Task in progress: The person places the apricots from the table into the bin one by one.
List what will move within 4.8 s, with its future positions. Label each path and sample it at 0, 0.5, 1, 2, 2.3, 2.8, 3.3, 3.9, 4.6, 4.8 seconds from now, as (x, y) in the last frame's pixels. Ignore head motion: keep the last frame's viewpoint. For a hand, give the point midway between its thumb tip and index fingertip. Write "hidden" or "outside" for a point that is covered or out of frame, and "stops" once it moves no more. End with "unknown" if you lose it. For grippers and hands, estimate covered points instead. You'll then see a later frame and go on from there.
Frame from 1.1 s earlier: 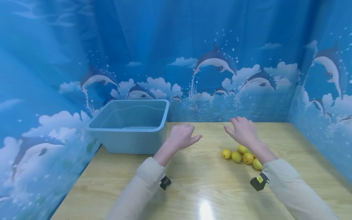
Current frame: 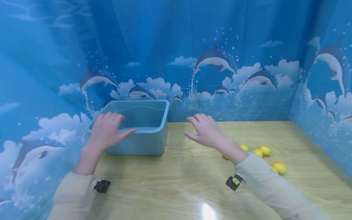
light blue plastic bin: (131, 127) (131, 127) (131, 127) (132, 127) (134, 127) (141, 127) (150, 128) (161, 129) (169, 131) (173, 131)
left hand: (129, 126) (106, 129) (96, 133) (92, 133) (95, 134) (102, 133) (110, 134) (121, 134) (130, 136) (133, 136)
right hand: (185, 127) (169, 130) (159, 133) (157, 132) (159, 132) (167, 132) (178, 132) (191, 135) (203, 138) (208, 139)

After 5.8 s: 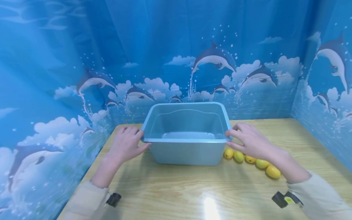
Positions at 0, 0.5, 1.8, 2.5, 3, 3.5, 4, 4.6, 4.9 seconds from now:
light blue plastic bin: (187, 134) (194, 134) (207, 137) (210, 138) (208, 139) stops
left hand: (145, 143) (151, 143) (164, 144) (167, 148) (166, 150) (164, 152) (164, 152) (172, 153) (172, 157)
right hand: (226, 141) (234, 143) (252, 147) (257, 148) (256, 149) (255, 151) (255, 152) (257, 148) (262, 150)

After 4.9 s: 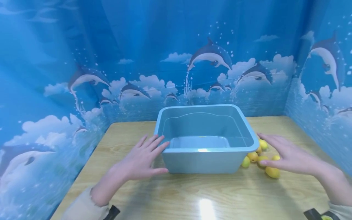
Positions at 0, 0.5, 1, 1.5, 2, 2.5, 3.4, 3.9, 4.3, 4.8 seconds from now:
yellow-orange apricot: (277, 159) (277, 159) (277, 159) (279, 160) (281, 160) (283, 153) (278, 127) (268, 110) (255, 101) (236, 100)
right hand: (258, 147) (269, 148) (274, 159) (276, 162) (278, 163) (279, 157) (273, 132) (265, 114) (250, 106) (234, 106)

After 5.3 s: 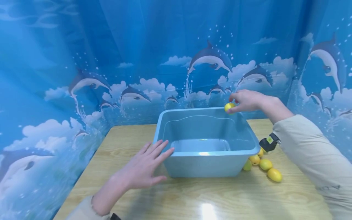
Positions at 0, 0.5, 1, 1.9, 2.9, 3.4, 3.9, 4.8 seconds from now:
yellow-orange apricot: (230, 108) (204, 146) (204, 146) hidden hidden hidden hidden hidden
yellow apricot: (264, 147) (264, 147) (264, 147) (264, 147) (267, 148) (272, 150) (278, 140) (265, 115)
right hand: (228, 108) (234, 107) (249, 112) (266, 139) (265, 150) (270, 151) (275, 142) (262, 117)

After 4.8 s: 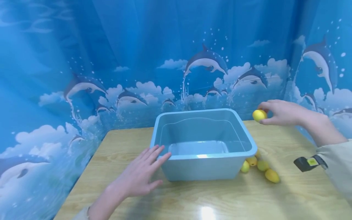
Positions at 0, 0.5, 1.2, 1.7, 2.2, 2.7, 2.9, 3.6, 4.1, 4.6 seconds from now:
yellow apricot: (260, 116) (246, 107) (227, 107) (218, 147) stops
right hand: (257, 117) (244, 109) (226, 109) (231, 108) (247, 112) (258, 127) (259, 134) (256, 148) (254, 149) (254, 151)

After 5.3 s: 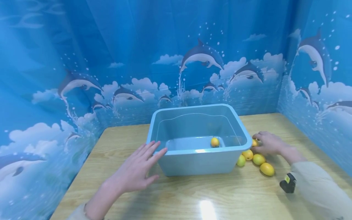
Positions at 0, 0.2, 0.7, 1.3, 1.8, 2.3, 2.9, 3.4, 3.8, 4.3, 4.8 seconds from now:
yellow-orange apricot: (255, 143) (256, 141) (259, 133) (260, 117) (249, 109) (239, 102) (223, 98) (214, 101) (207, 142) stops
right hand: (252, 144) (255, 143) (259, 134) (259, 118) (249, 110) (241, 104) (227, 100) (220, 101) (224, 100) (236, 105) (249, 113)

